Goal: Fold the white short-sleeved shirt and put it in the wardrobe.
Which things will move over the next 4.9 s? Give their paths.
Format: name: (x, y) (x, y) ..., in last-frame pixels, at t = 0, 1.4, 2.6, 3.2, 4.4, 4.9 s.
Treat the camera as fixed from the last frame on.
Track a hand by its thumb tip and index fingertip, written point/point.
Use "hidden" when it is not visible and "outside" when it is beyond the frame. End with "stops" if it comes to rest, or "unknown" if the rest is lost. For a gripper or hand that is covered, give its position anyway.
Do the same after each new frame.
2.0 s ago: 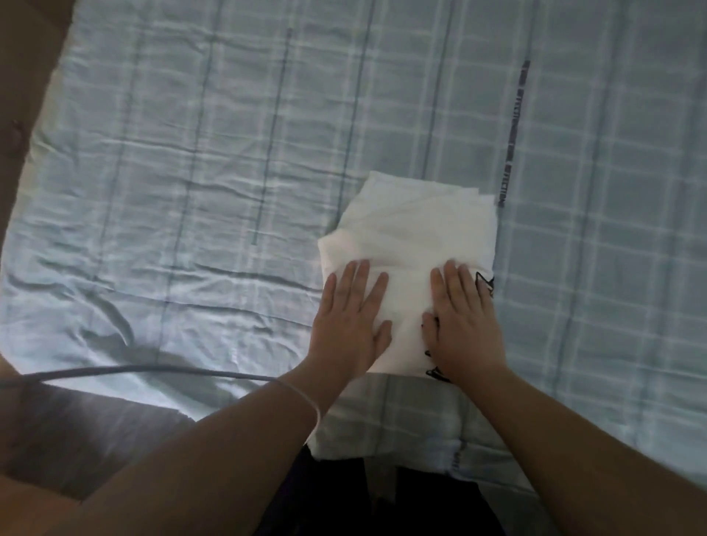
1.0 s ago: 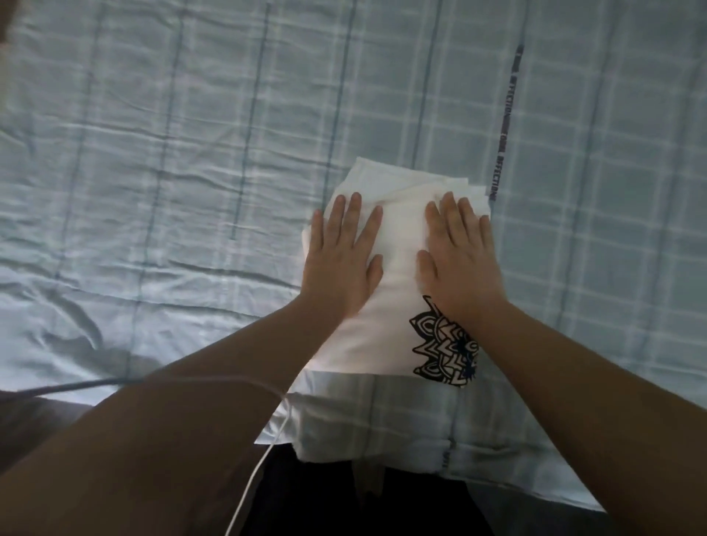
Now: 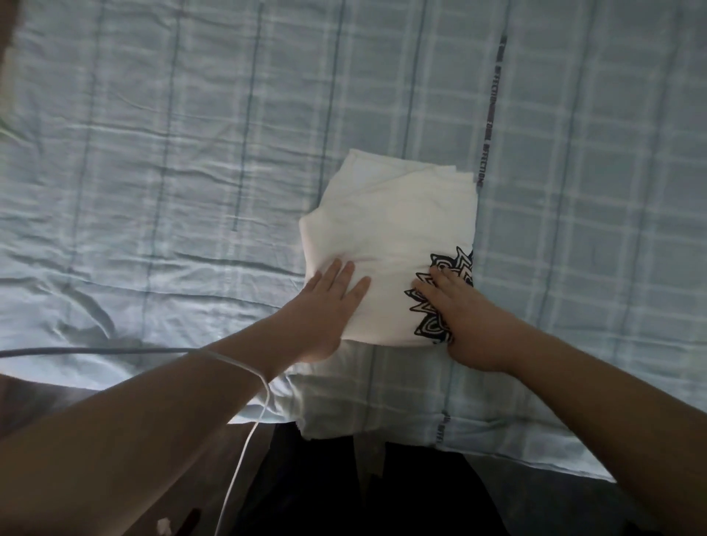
white shirt with black mandala print: (389, 254) (398, 194) (610, 155) hidden hidden hidden
left hand: (334, 321)/(364, 272) (339, 152)/(314, 170) (458, 59)/(439, 98) unknown
right hand: (450, 340)/(418, 278) (470, 162)/(479, 178) outside unknown

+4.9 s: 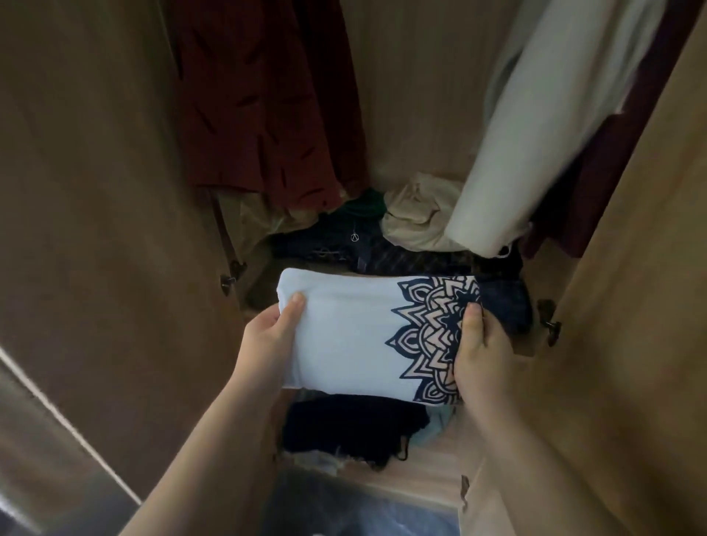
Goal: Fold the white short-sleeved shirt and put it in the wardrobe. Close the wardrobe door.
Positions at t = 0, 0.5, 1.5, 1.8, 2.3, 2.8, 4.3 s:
white shirt with black mandala print: (378, 337) (356, 263) (367, 266) (369, 281) (362, 283) stops
wooden wardrobe door: (624, 343) (624, 343) (624, 343) (624, 343) (624, 343) (624, 343) (479, 252)
left hand: (299, 292)/(306, 305) (322, 239)/(324, 253) (366, 259)/(366, 242) (366, 279)/(369, 265) (383, 277)/(384, 256) (532, 436)/(526, 393) (381, 349)/(388, 339)
right hand: (478, 304)/(458, 308) (415, 249)/(412, 260) (389, 254)/(394, 241) (382, 283)/(387, 269) (405, 283)/(415, 268) (585, 474)/(601, 444) (400, 336)/(405, 291)

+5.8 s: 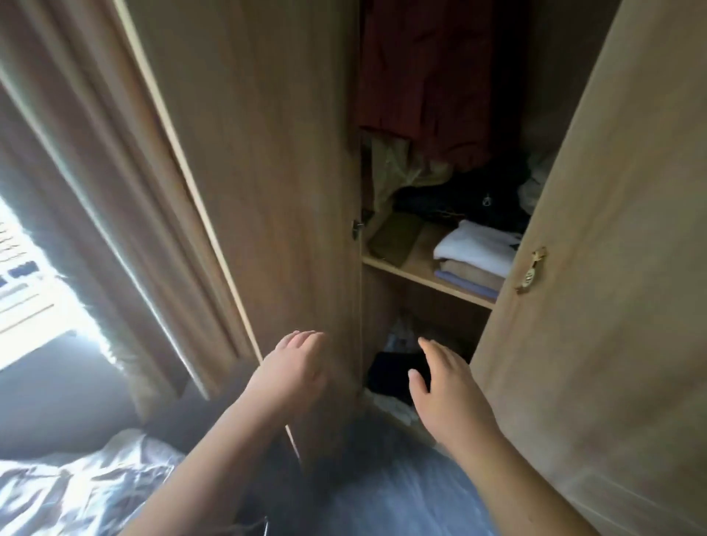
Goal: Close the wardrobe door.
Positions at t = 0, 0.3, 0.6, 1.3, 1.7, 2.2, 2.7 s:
wooden wardrobe door: (602, 287) (602, 287) (602, 287) (602, 287) (602, 287) (698, 163) outside
wooden wardrobe door: (276, 199) (275, 196) (278, 190) (399, 188) (446, 150) (439, 155) (440, 152)
left hand: (318, 367)/(326, 334) (225, 317)/(228, 308) (231, 291)/(249, 261) (392, 317)/(388, 289) (494, 268)/(492, 260) (512, 243)/(503, 238) (507, 251)/(501, 239)
right hand: (411, 365)/(421, 332) (339, 333)/(350, 301) (278, 301)/(292, 274) (424, 297)/(446, 269) (568, 234)/(564, 195) (548, 216)/(544, 171) (539, 220)/(544, 168)

